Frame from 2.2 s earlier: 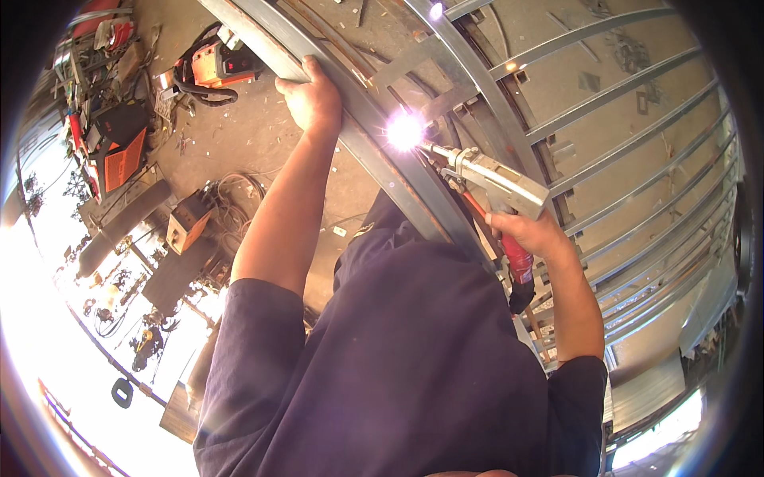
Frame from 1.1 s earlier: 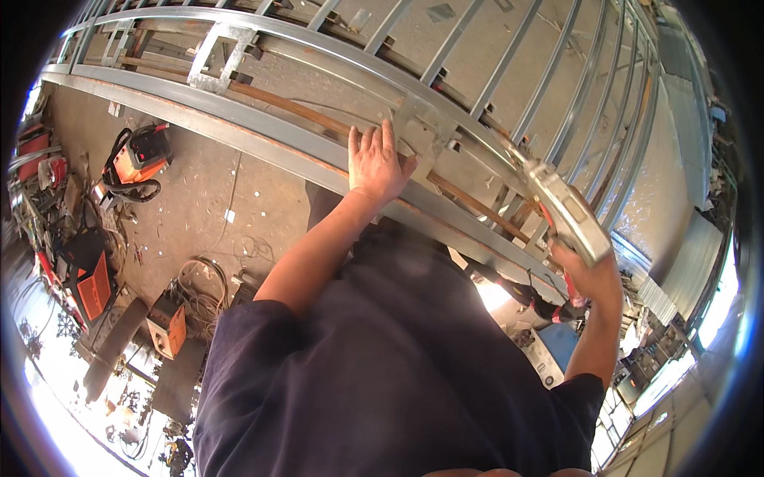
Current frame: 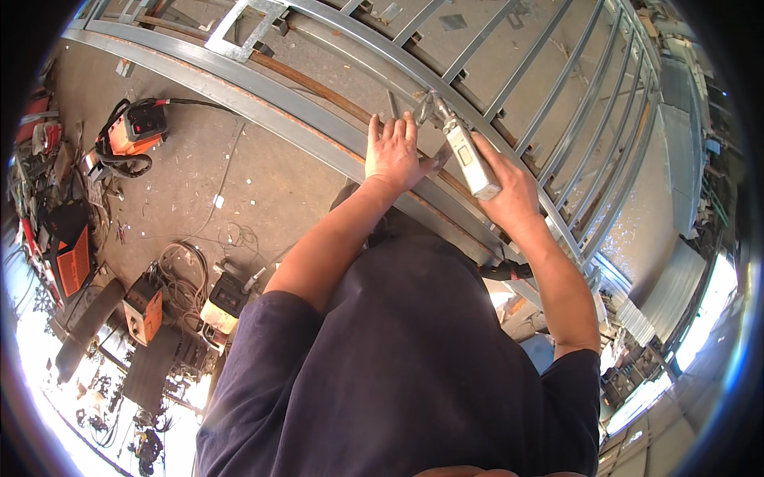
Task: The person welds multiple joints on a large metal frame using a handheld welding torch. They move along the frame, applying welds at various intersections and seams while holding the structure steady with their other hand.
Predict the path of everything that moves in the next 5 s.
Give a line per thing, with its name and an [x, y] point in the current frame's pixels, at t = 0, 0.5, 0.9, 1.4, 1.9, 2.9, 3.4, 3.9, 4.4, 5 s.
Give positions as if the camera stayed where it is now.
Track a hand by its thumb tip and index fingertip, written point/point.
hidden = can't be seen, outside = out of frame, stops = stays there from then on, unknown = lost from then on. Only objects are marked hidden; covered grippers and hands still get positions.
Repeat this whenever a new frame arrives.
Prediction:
silver welding torch with red grip: [469, 159] [459, 163] [461, 162] [478, 176] [486, 187] [650, 365] hidden hidden hidden [571, 237]
black torch cable with red tape: [501, 272] [495, 273] [497, 275] [491, 277] [492, 280] [494, 309] [477, 293] [489, 315] [509, 307] [533, 322]
orange wire feeder with black spool: [136, 129] [136, 129] [136, 129] [136, 129] [136, 129] [136, 129] [136, 129] [231, 317] [218, 296] [157, 192]
left hand: [433, 162]/[406, 111] [431, 161]/[408, 111] [435, 159]/[407, 110] [434, 159]/[406, 110] [433, 161]/[406, 109] [443, 284]/[463, 255] [391, 275]/[389, 259] [437, 328]/[433, 310] [473, 303]/[473, 287] [456, 181]/[441, 150]
right hand: [474, 180]/[474, 134] [466, 183]/[465, 134] [469, 180]/[468, 140] [477, 198]/[486, 148] [488, 211]/[496, 165] [656, 372]/[658, 351] unknown

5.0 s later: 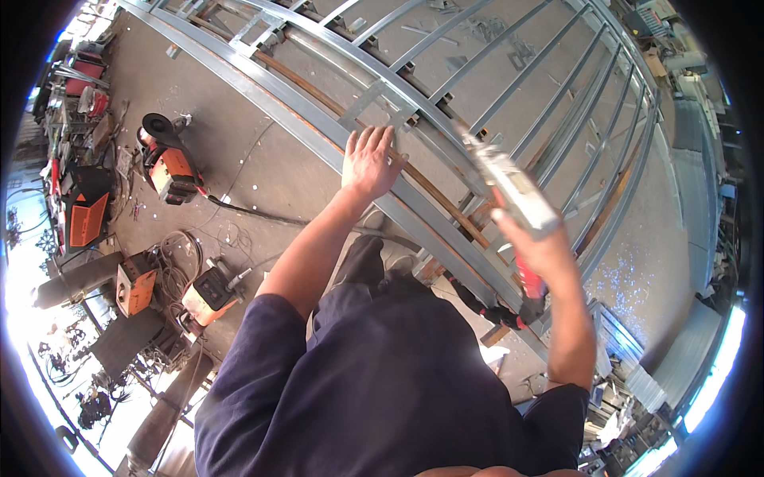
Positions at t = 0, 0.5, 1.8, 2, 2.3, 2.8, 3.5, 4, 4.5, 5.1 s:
silver welding torch with red grip: [516, 191] [438, 158] [428, 161] [429, 161] [432, 162] [453, 163] [415, 129] [416, 131] [416, 132] [421, 135]
black torch cable with red tape: [477, 305] [472, 272] [471, 266] [471, 266] [472, 267] [470, 260] [467, 214] [465, 211] [465, 213] [469, 218]
right hand: [500, 219]/[513, 182] [438, 179]/[444, 139] [429, 178]/[436, 136] [430, 178]/[437, 138] [431, 180]/[438, 138] [438, 186]/[450, 144] [409, 148]/[397, 137] [406, 152]/[400, 146] [409, 152]/[406, 151] [414, 156]/[411, 154]

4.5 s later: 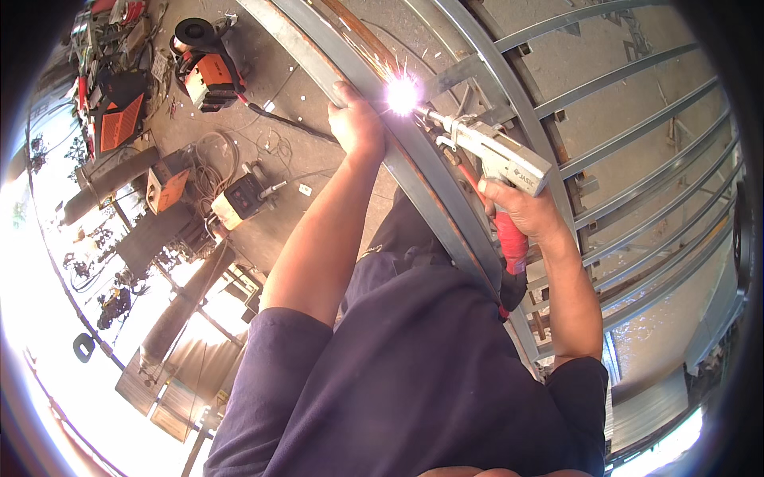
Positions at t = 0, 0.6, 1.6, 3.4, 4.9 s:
silver welding torch with red grip: [503, 156] [507, 164] [530, 207] [565, 459] outside
black torch cable with red tape: [511, 295] [512, 300] [533, 318] [478, 391] [481, 402]
left hand: [336, 81]/[340, 99] [335, 80]/[341, 99] [333, 80]/[338, 100] [459, 215]/[446, 191] [434, 346]/[425, 342]
right hand: [483, 183]/[481, 176] [488, 192]/[485, 182] [513, 234]/[510, 219] [551, 446]/[558, 442] [600, 468]/[610, 460]

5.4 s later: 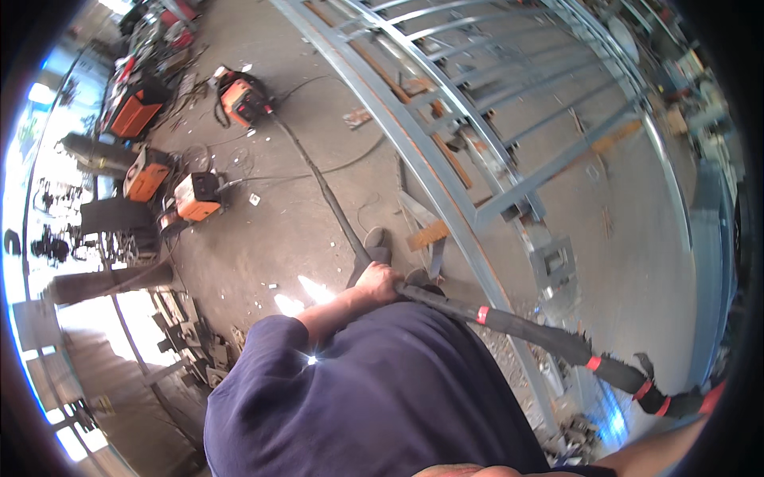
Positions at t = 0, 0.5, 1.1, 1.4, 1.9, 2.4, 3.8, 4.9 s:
silver welding torch with red grip: [715, 330] [712, 314] [482, 115] [456, 118] [448, 114] [446, 114] [462, 136] [471, 149]
black torch cable with red tape: [472, 312] [474, 257] [466, 192] [466, 186] [461, 178] [458, 180] [464, 193] [470, 214]
orange wire feeder with black spool: [242, 99] [263, 80] [244, 99] stops
left hand: [397, 293]/[400, 283] [402, 239]/[402, 231] [445, 134]/[427, 102] stops

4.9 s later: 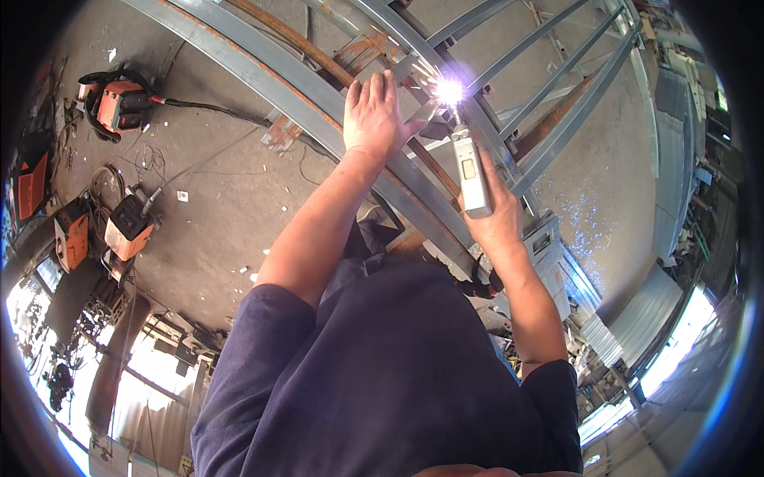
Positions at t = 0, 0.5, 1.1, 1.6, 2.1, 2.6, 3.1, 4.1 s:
silver welding torch with red grip: [470, 173] [475, 177] [477, 141] [460, 127] [457, 129] [459, 131] [462, 134] [490, 170]
black torch cable with red tape: [480, 289] [483, 289] [481, 272] [492, 254] [491, 257] [491, 258] [491, 260] [500, 274]
left hand: [422, 120]/[385, 69] [421, 122]/[386, 70] [305, 97]/[260, 110] [300, 102]/[256, 112] [300, 101]/[257, 111] [299, 101]/[257, 113] [301, 99]/[257, 113] [297, 96]/[254, 111]
right hand: [465, 192]/[482, 145] [467, 196]/[485, 150] [466, 172]/[460, 158] [452, 156]/[443, 145] [451, 157]/[431, 134] [450, 159]/[439, 145] [452, 164]/[444, 148] [482, 196]/[472, 181]

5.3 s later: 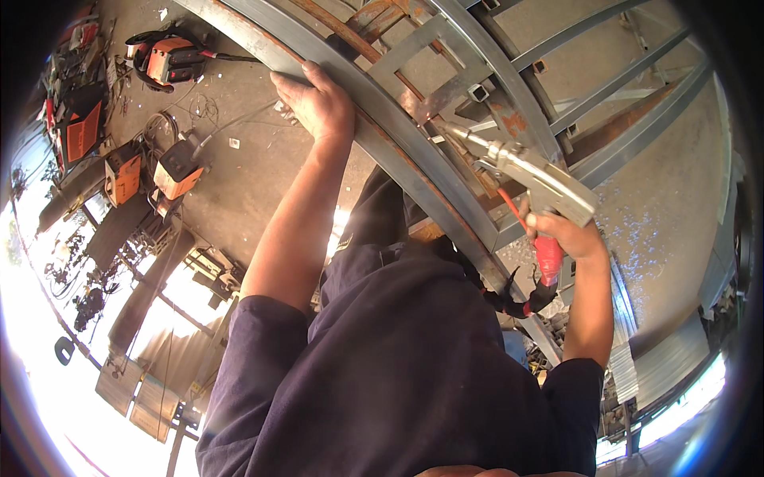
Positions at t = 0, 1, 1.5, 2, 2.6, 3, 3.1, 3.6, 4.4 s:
silver welding torch with red grip: [549, 185] [484, 107] [473, 110] [511, 144] outside [603, 471] [606, 468] [608, 385] [458, 348]
black torch cable with red tape: [511, 306] [453, 274] [443, 270] [438, 289] [450, 370] [434, 298] [419, 362] [448, 398] [453, 323]
left hand: [311, 61]/[271, 75] [323, 63]/[280, 74] [327, 64]/[283, 74] [330, 58]/[286, 69] [431, 327]/[460, 305] [382, 256]/[391, 244] [380, 246]/[385, 233] [467, 233]/[474, 220] [487, 212]/[478, 191]
right hand: [530, 217]/[524, 191] [469, 129]/[486, 73] [458, 135]/[479, 72] [476, 168]/[501, 126] outside/[607, 459] unknown

